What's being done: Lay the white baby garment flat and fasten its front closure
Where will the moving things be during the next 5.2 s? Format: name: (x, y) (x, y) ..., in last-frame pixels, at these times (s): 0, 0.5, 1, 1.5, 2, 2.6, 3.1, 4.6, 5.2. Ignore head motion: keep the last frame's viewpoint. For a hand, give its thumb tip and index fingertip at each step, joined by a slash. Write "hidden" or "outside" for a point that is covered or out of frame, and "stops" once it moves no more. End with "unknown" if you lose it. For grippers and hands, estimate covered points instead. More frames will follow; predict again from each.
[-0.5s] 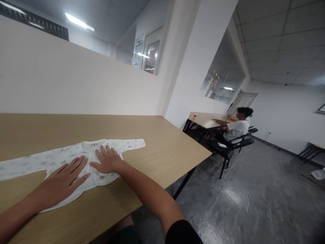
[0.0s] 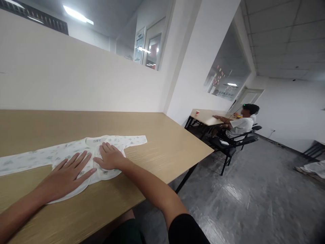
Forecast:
white patterned baby garment: (90, 161) (96, 161) stops
left hand: (90, 171)/(93, 156) (42, 163)/(41, 155) (51, 160)/(42, 152) (78, 156)/(82, 147) (86, 160)/(91, 149) (92, 149)/(93, 149) (92, 149)/(94, 149) (91, 149)/(92, 150) (90, 151)/(90, 153)
right hand: (92, 159)/(100, 146) (132, 140)/(137, 136) (130, 140)/(131, 137) (108, 147)/(107, 142) (102, 149)/(103, 141) (99, 147)/(100, 148) (99, 146)/(99, 147) (97, 149)/(96, 149) (95, 149)/(97, 150)

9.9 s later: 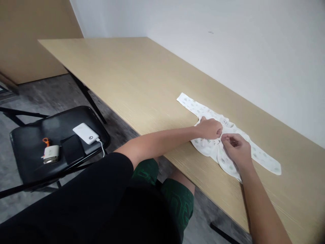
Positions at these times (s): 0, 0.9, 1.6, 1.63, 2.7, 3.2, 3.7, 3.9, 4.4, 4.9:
left hand: (216, 133)/(217, 136) (221, 134)/(218, 137) (218, 134)/(217, 135) (218, 135)/(217, 135) (219, 136)/(218, 136) (217, 147)/(214, 144) (216, 147)/(214, 143) (217, 147)/(215, 144) (216, 145)/(216, 145) (214, 143)/(214, 144)
right hand: (224, 138)/(222, 137) (222, 138)/(223, 138) (223, 139)/(223, 138) (223, 139)/(223, 138) (228, 142)/(221, 139) (220, 148)/(224, 152) (224, 150)/(222, 150) (225, 149)/(222, 149) (223, 148)/(220, 149) (221, 148)/(219, 148)

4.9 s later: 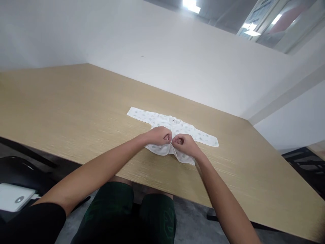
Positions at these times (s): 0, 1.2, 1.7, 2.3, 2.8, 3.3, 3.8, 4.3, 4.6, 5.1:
left hand: (167, 141)/(168, 142) (166, 141)/(167, 141) (167, 138)/(168, 138) (172, 145)/(170, 126) (176, 143)/(174, 129) (176, 137)/(176, 128) (181, 132)/(176, 137) (182, 134)/(176, 141) stops
right hand: (173, 143)/(173, 144) (172, 141)/(173, 142) (176, 137)/(176, 139) (177, 140)/(175, 138) (180, 137)/(177, 137) (177, 138)/(178, 140) (182, 132)/(183, 139) (182, 135)/(180, 138) stops

